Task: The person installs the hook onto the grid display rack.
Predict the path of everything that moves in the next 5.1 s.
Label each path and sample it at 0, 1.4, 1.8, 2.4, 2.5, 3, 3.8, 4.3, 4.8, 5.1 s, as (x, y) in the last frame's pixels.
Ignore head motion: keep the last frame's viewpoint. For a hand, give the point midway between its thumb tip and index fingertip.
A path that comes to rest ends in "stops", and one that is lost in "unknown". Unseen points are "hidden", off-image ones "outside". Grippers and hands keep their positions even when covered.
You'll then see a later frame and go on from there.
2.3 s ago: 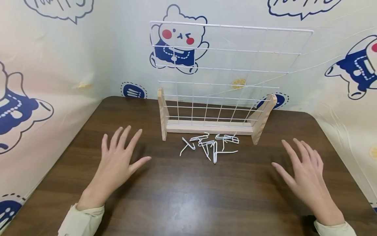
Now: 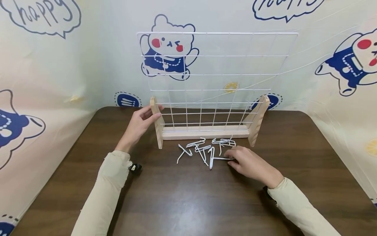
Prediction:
white wire hook: (215, 158) (219, 161) (221, 166) (221, 165) (221, 165) (214, 168) (218, 176) (222, 165) (224, 158) (227, 151)
right hand: (221, 160) (225, 167) (225, 167) (221, 151) (221, 154) (210, 168) (218, 180) (219, 166) (222, 158) (225, 151)

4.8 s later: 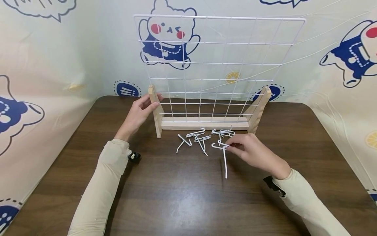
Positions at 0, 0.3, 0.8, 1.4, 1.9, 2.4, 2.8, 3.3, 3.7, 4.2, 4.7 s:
white wire hook: (224, 149) (227, 142) (239, 129) (247, 109) (259, 94) (268, 72) (279, 59) stops
right hand: (221, 149) (225, 143) (236, 131) (244, 112) (254, 97) (262, 75) (270, 62) (269, 64) (269, 69) (260, 95) (237, 112)

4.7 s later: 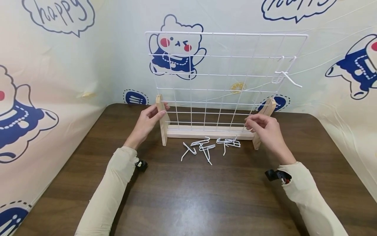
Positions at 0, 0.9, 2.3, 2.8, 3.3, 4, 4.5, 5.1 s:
white wire hook: (234, 143) (234, 143) (243, 146) (245, 144) (245, 135) (242, 123) (238, 113) (236, 101)
right hand: (241, 121) (230, 139) (239, 143) (241, 141) (238, 130) (237, 125) (233, 114) (229, 103)

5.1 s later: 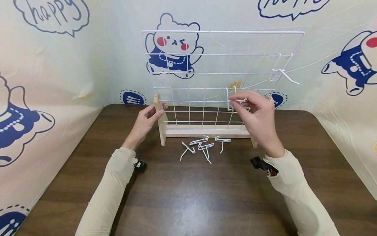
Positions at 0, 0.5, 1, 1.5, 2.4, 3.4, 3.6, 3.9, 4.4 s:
white wire hook: (234, 100) (229, 80) (224, 68) (224, 59) (218, 66) stops
right hand: (227, 101) (222, 82) (217, 68) (216, 59) (210, 66) (224, 91) (226, 96) (227, 106) (222, 118)

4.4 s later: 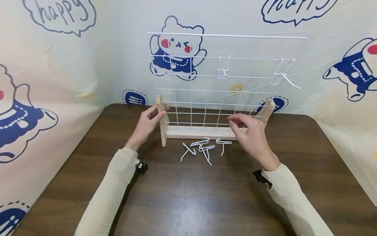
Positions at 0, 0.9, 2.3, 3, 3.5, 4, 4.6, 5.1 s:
white wire hook: (223, 142) (223, 142) (224, 145) (225, 143) (225, 142) (223, 141) (218, 142) (198, 133)
right hand: (224, 120) (219, 140) (219, 147) (221, 144) (221, 141) (219, 141) (213, 142) (194, 134)

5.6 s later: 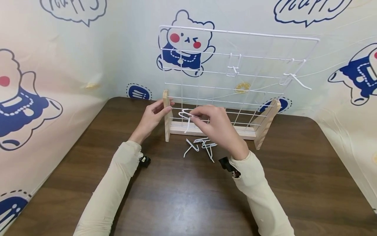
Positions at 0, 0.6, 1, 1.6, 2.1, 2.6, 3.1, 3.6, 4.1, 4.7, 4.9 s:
white wire hook: (188, 117) (179, 107) (177, 91) (170, 77) (170, 61) stops
right hand: (184, 117) (175, 109) (173, 93) (166, 76) (167, 60) (167, 59) (169, 65) (167, 91) (180, 105) (193, 119) (194, 122)

